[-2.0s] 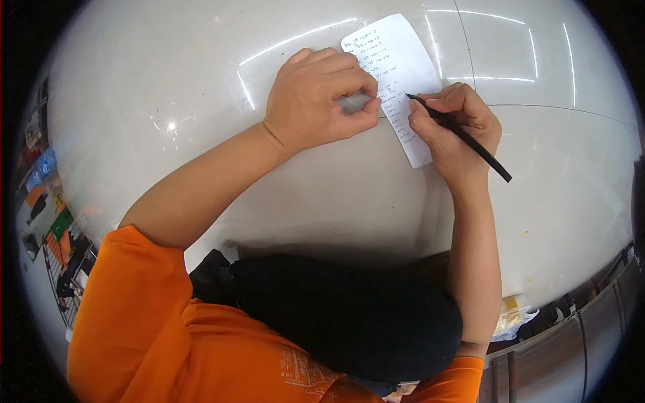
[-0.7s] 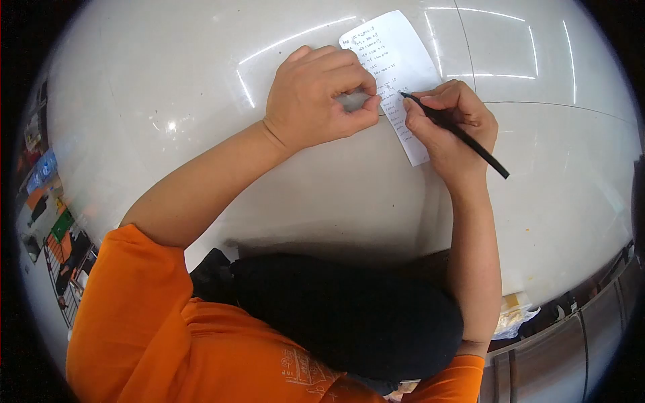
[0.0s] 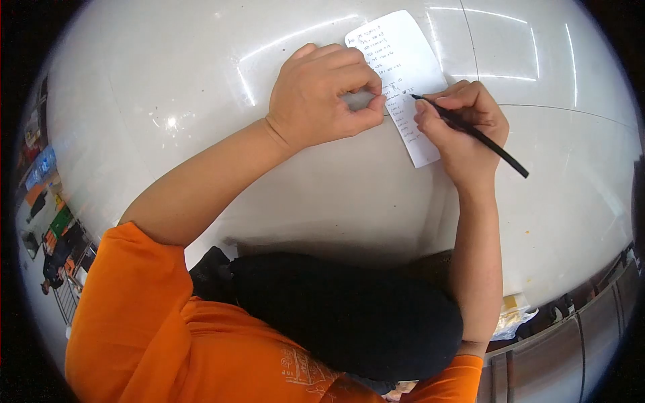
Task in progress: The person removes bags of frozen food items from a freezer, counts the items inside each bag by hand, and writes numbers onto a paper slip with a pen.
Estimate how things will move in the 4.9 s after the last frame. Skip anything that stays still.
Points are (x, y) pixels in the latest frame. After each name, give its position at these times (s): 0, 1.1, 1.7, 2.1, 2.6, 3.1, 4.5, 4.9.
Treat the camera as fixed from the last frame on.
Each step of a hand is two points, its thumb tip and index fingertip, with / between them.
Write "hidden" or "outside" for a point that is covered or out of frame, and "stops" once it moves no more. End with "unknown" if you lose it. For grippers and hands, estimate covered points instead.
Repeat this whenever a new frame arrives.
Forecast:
black pen: (472, 131) (486, 128) (487, 128) (486, 128) (479, 120) (491, 127) (468, 134) (465, 136)
left hand: (369, 99)/(366, 94) (369, 99)/(368, 92) (368, 95)/(364, 78) (372, 90)/(359, 78) (362, 87)/(349, 78) (369, 87)/(360, 79) (373, 87)/(365, 80) (373, 88)/(365, 82)
right hand: (417, 104)/(439, 108) (434, 105)/(454, 104) (435, 104)/(454, 103) (434, 104)/(454, 105) (438, 115)/(454, 110) (444, 106)/(458, 101) (425, 103)/(443, 109) (424, 103)/(442, 111)

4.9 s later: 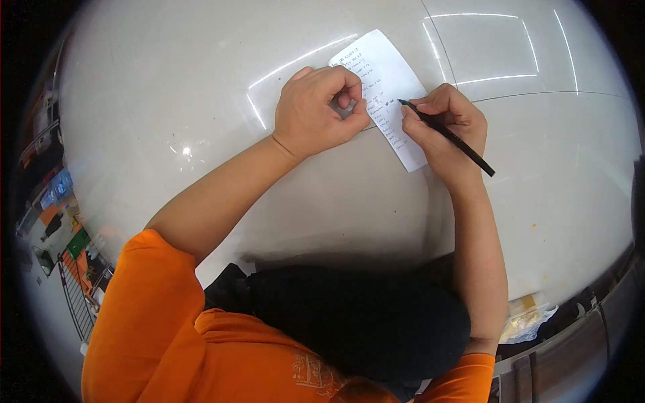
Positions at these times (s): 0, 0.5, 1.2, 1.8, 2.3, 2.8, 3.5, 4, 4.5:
black pen: (448, 135) (467, 129) (446, 153) (451, 153) (473, 137) (419, 141) stops
left hand: (359, 104)/(350, 99) (359, 104)/(350, 99) (360, 104)/(351, 99) (361, 105)/(354, 100) (362, 105)/(352, 101) (358, 106)/(349, 96) (354, 59)/(351, 43) (446, 381)/(468, 382) (443, 388)/(464, 388)
right hand: (405, 111)/(423, 115) (417, 110)/(436, 110) (402, 137)/(423, 138) (405, 136)/(427, 140) (427, 147)/(439, 122) (494, 207)/(530, 167) outside outside outside

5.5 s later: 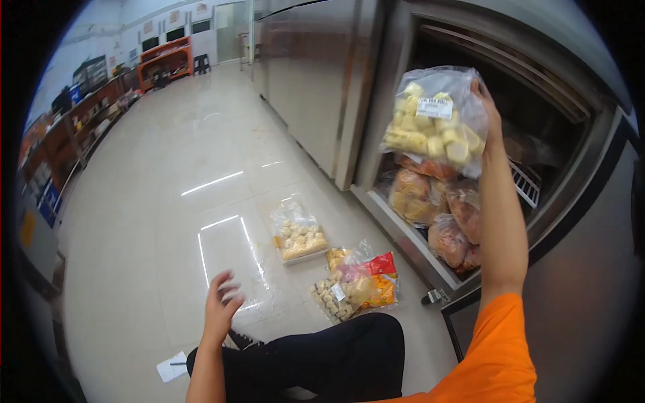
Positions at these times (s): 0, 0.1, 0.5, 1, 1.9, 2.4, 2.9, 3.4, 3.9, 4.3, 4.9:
clear bag of yellow egg rolls: (435, 121) (399, 146) (290, 271) (281, 274) (251, 274) (238, 269) (235, 267) (242, 268) (244, 269) (244, 269) (237, 267)
left hand: (243, 298)/(228, 273) (253, 278)/(247, 246) (261, 288)/(259, 266) (267, 287)/(261, 262) (209, 260)/(246, 251) (199, 265)/(233, 250) (196, 262)/(233, 249) (199, 264)/(239, 250) (199, 265)/(239, 251) (197, 266)/(235, 250) (186, 269)/(219, 247)
right hand: (474, 80)/(462, 76) (433, 103)/(421, 98) (309, 240)/(295, 243) (282, 282)/(282, 257) (275, 282)/(280, 254) (271, 283)/(274, 259) (257, 309)/(253, 280) (245, 327)/(237, 298) (240, 334)/(229, 303) stops

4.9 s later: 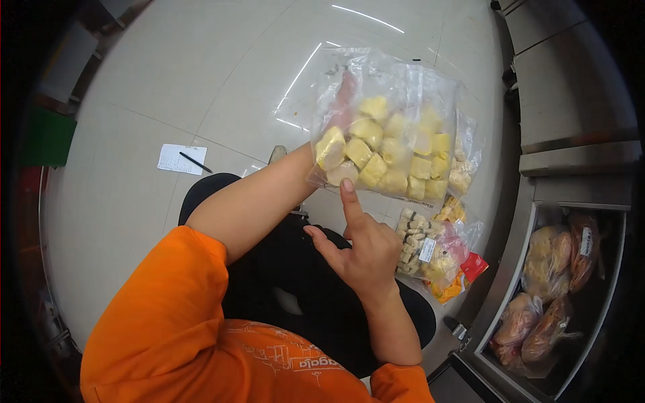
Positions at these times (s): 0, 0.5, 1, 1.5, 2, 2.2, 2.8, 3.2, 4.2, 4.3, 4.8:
clear bag of yellow egg rolls: (385, 129) (392, 145) (384, 126) (377, 118) (376, 116) (377, 119) (390, 138) (398, 151) (394, 145) stops
left hand: (312, 67)/(395, 86) (322, 72)/(401, 92) (313, 63)/(394, 80) (307, 62)/(388, 78) (307, 60)/(387, 77) (310, 61)/(389, 79) (331, 73)/(403, 96) (350, 94)/(407, 121) (352, 89)/(412, 120) (356, 89)/(403, 118) (352, 95)/(411, 118)
right hand: (314, 229)/(349, 181) (311, 231)/(343, 176) (324, 220)/(372, 173) (347, 211)/(399, 172) (374, 207)/(449, 174) (373, 211)/(461, 178) (326, 224)/(374, 182) (328, 226)/(377, 184) (341, 212)/(384, 183) (339, 215)/(378, 186) (346, 210)/(379, 185)

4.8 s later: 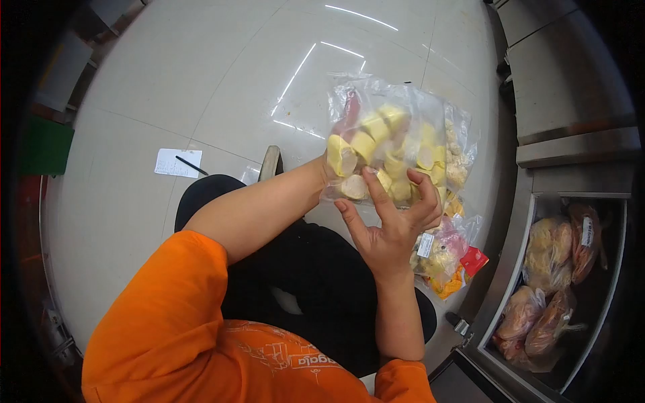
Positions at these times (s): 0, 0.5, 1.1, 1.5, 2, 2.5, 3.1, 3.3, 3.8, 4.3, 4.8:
clear bag of yellow egg rolls: (385, 143) (383, 147) (371, 122) (376, 137) (368, 119) (369, 120) (378, 135) (377, 134) (375, 131) (378, 133) (382, 142)
left hand: (341, 92)/(401, 111) (346, 86)/(407, 112) (323, 59)/(389, 80) (334, 77)/(395, 98) (318, 62)/(388, 79) (321, 61)/(392, 80) (338, 75)/(401, 96) unknown
right hand: (337, 206)/(369, 179) (324, 215)/(351, 173) (371, 202)/(419, 170) (374, 202)/(410, 181) (378, 197)/(436, 165) (343, 211)/(381, 176) (296, 229)/(325, 169) (307, 226)/(380, 162) (341, 211)/(414, 166) (394, 196)/(454, 174) (367, 211)/(426, 166)

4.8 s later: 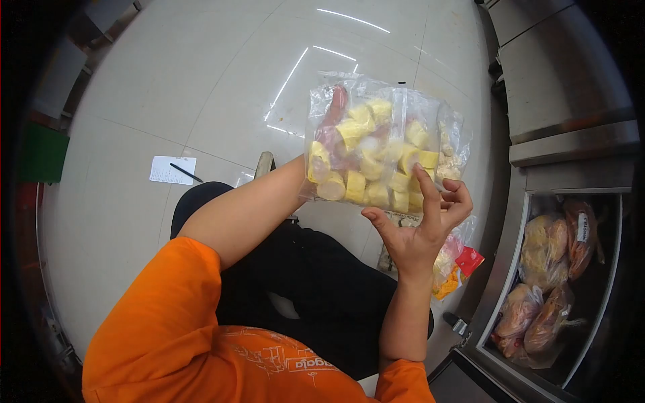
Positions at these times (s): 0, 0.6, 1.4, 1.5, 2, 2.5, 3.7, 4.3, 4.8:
black pen: (185, 172) (185, 172) (185, 172) (185, 172) (185, 172) (185, 172) (185, 172) (182, 174) (176, 154)
clear bag of yellow egg rolls: (374, 146) (384, 164) (389, 175) (389, 173) (382, 174) (462, 228) (375, 203) hidden hidden
left hand: (331, 89)/(401, 107) (355, 108)/(416, 140) (365, 111)/(418, 139) (362, 108)/(415, 136) (373, 148)/(393, 145) (398, 144)/(415, 124) (178, 259)/(185, 241) (161, 203)/(155, 191) (165, 203)/(160, 184)
right hand: (360, 215)/(417, 168) (321, 232)/(367, 175) (353, 219)/(427, 164) (381, 216)/(465, 170) (330, 218)/(418, 173) (497, 256)/(492, 225) (401, 229)/(409, 216) (190, 176)/(196, 167) (177, 166)/(175, 160)

